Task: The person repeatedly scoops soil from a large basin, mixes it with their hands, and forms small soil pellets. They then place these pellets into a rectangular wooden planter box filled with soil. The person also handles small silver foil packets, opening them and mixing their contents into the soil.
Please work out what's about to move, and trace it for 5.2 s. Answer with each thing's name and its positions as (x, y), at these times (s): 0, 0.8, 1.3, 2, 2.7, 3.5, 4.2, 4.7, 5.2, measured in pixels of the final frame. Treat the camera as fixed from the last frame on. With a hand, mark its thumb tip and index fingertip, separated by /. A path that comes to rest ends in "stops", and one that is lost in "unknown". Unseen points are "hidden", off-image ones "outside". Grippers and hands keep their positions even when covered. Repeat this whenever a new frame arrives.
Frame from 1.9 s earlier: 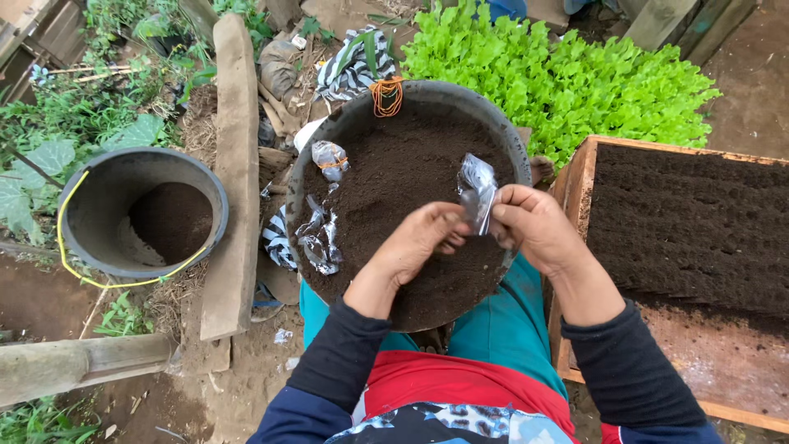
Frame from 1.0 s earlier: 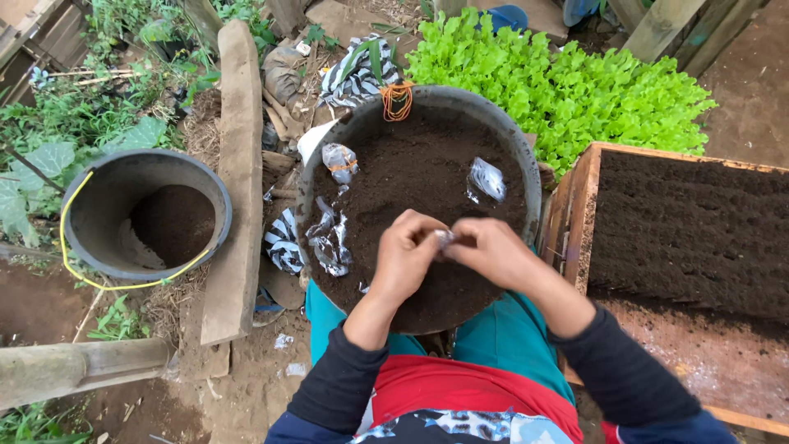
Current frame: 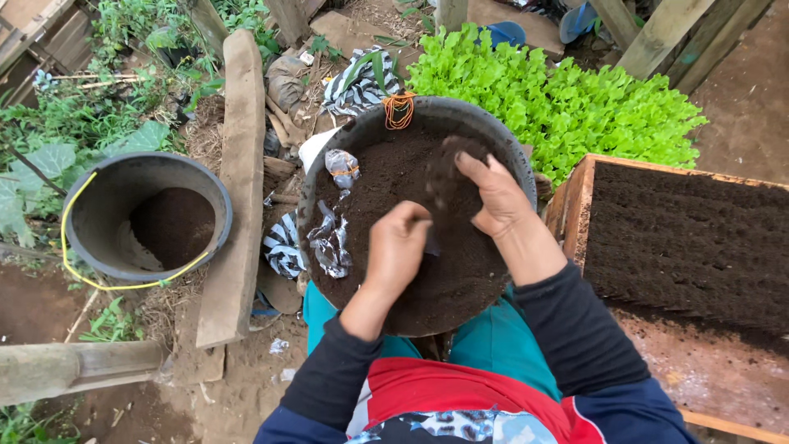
stack of small clear plastic bags: (486, 188) (486, 188) (486, 188) (486, 188) (486, 188) (486, 188) (486, 188) (494, 204) (489, 193)
small clear plastic seedling bag: (429, 242) (444, 232) (441, 238) (429, 230) (582, 213) hidden hidden hidden hidden
left hand: (428, 222)/(432, 214) (445, 236)/(450, 225) (420, 206)/(437, 215) (397, 197)/(425, 214) (442, 194)/(452, 203) (430, 222)/(429, 231) (429, 231)/(434, 233) (427, 226)/(434, 226) (469, 245)/(470, 251)
right hand: (457, 158)/(452, 141) (469, 207)/(471, 182) (459, 252)/(448, 239) (450, 182)/(461, 164) (579, 223)/(596, 205) outside (539, 207)/(532, 213) (518, 216)/(522, 212) (485, 248)/(485, 231)

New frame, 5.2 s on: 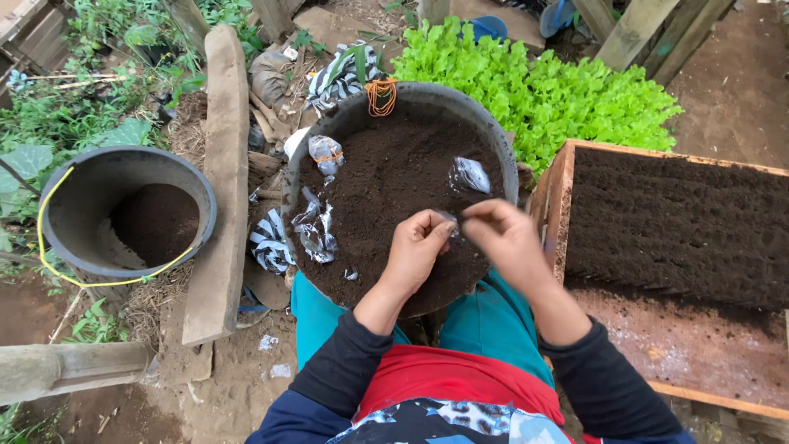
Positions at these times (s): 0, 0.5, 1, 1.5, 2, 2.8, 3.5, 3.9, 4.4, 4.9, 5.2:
small clear plastic seedling bag: (449, 226) (445, 236) (377, 211) (398, 231) (415, 218) (400, 217) (418, 217) (451, 215) outside outside outside
left hand: (451, 223)/(452, 229) (446, 235)/(442, 208) (359, 194)/(368, 183) (391, 212)/(399, 207) (410, 221)/(420, 213) (380, 178)/(396, 200) (376, 191)/(418, 192) (400, 182)/(445, 193) (428, 193)/(437, 200) (428, 203)/(431, 215) (431, 201)/(435, 213)
right hand: (467, 225)/(466, 208) (456, 231)/(452, 227) (408, 222)/(402, 215) (413, 155)/(415, 135) (423, 189)/(424, 163) (413, 216)/(420, 189) (424, 175)/(436, 154) (463, 220)/(472, 198) outside outside (785, 291)/outside

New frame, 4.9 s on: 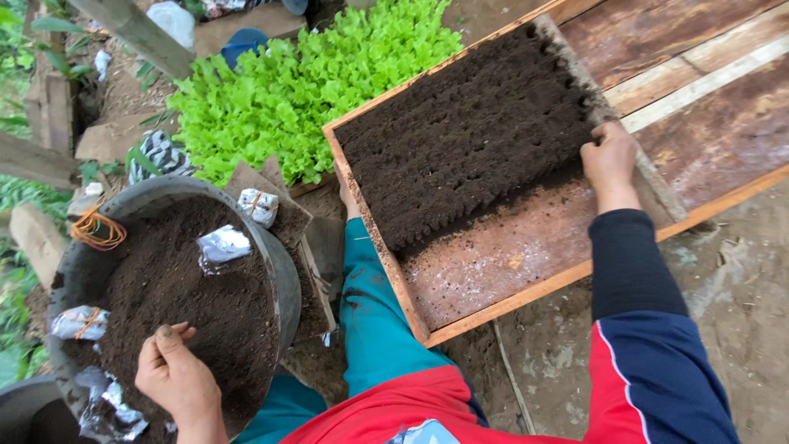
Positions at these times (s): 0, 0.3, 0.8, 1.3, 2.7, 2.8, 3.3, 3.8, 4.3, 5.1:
small clear plastic seedling bag: hidden hidden hidden hidden (162, 347) (118, 369) (102, 390) (174, 329) (167, 336) (148, 354)
left hand: (162, 328)/(185, 330) (157, 329)/(181, 328) (134, 347)/(156, 340) (124, 367)/(144, 366) (134, 354)/(131, 345) (105, 372)/(96, 363) (79, 377)/(76, 357) (175, 328)/(185, 314) (173, 327)/(177, 321) (154, 344)/(154, 334)
right hand: (592, 146)/(593, 134) (570, 138)/(589, 127) (440, 138)/(436, 116) (234, 265)/(237, 261) (183, 344)/(184, 328) (174, 326)/(180, 284) (134, 298)/(151, 282) (112, 298)/(107, 276) (188, 340)/(180, 347) (140, 294)/(140, 270)

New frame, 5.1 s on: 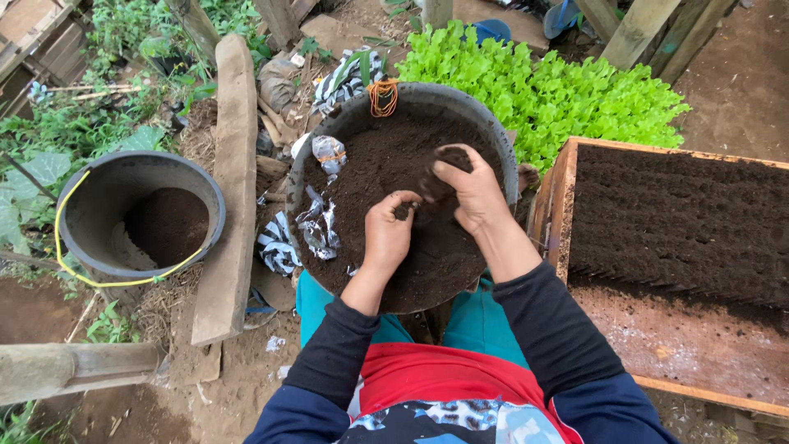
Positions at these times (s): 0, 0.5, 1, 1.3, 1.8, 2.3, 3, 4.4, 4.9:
small clear plastic seedling bag: (404, 211) (417, 212) (392, 211) (399, 214) (415, 217) (617, 197) outside hidden hidden
left hand: (412, 207)/(422, 200) (418, 213)/(428, 206) (371, 179)/(387, 196) (372, 183)/(396, 200) (374, 176)/(398, 189) (425, 191)/(426, 182) (423, 198)/(429, 204) (390, 204)/(400, 212) (447, 222)/(447, 204)
right hand: (434, 166)/(443, 150) (435, 237)/(433, 230) (409, 229)/(423, 199) (425, 185)/(432, 161) (421, 185)/(437, 164) (623, 206)/(637, 195) outside (484, 185)/(484, 191) (473, 207)/(472, 204)

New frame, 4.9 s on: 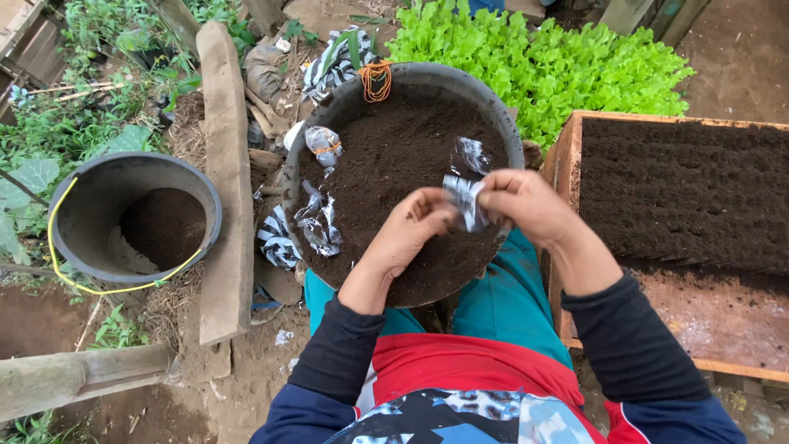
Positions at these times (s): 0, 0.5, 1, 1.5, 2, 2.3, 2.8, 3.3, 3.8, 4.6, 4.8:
small clear plastic seedling bag: (465, 202) (438, 222) (421, 217) (387, 207) (411, 214) (413, 212) (407, 216) (403, 209) (421, 208) (616, 224) (620, 262)
left hand: (452, 214)/(450, 194) (426, 209)/(439, 219) (412, 210)/(418, 202) (369, 193)/(379, 187) (405, 217)/(418, 207) (407, 218)/(422, 199) (388, 182)/(410, 196) (383, 172)/(403, 191) (384, 188)/(416, 196) (431, 192)/(444, 201) (445, 207)/(456, 216)
right hand: (478, 197)/(477, 194) (449, 220)/(442, 216) (416, 253)/(413, 240) (404, 208)/(403, 195) (415, 152)/(423, 132) (422, 175)/(419, 154) (424, 228)/(412, 209) (431, 216)/(424, 196) (422, 157)/(432, 137) (619, 229)/(634, 213) (608, 273)/(622, 262)

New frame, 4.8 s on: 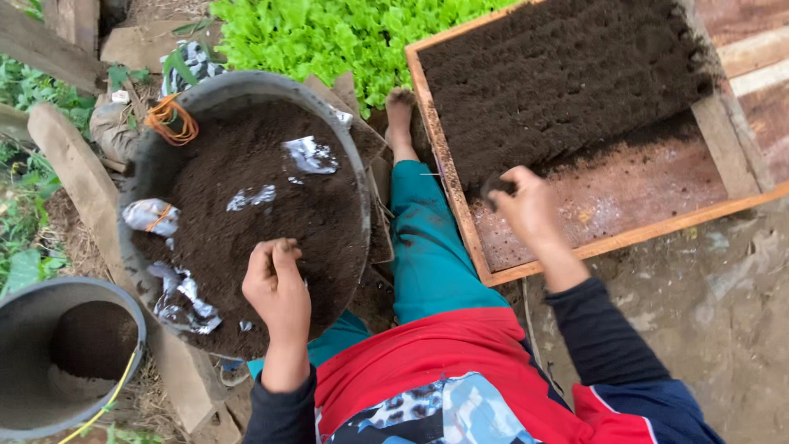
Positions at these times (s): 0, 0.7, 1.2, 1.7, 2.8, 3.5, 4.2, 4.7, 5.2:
small clear plastic seedling bag: (251, 197) (251, 197) (251, 197) (293, 221) (308, 255) (252, 257) (285, 228) (279, 228) (270, 242)
left hand: (271, 242)/(292, 241) (210, 280)/(227, 280) (172, 296)/(194, 291) (260, 254)/(244, 231) (270, 270)/(271, 258) (193, 265)/(201, 253) (259, 245)/(268, 223) (243, 250)/(247, 227) (200, 227)/(232, 231)
right hand: (489, 205)/(498, 187) (383, 172)/(380, 170) (271, 204)/(266, 202) (273, 210)/(269, 210) (290, 264)/(286, 260) (253, 213)/(263, 191) (232, 214)/(221, 183) (274, 259)/(267, 252) (261, 248)/(264, 203)

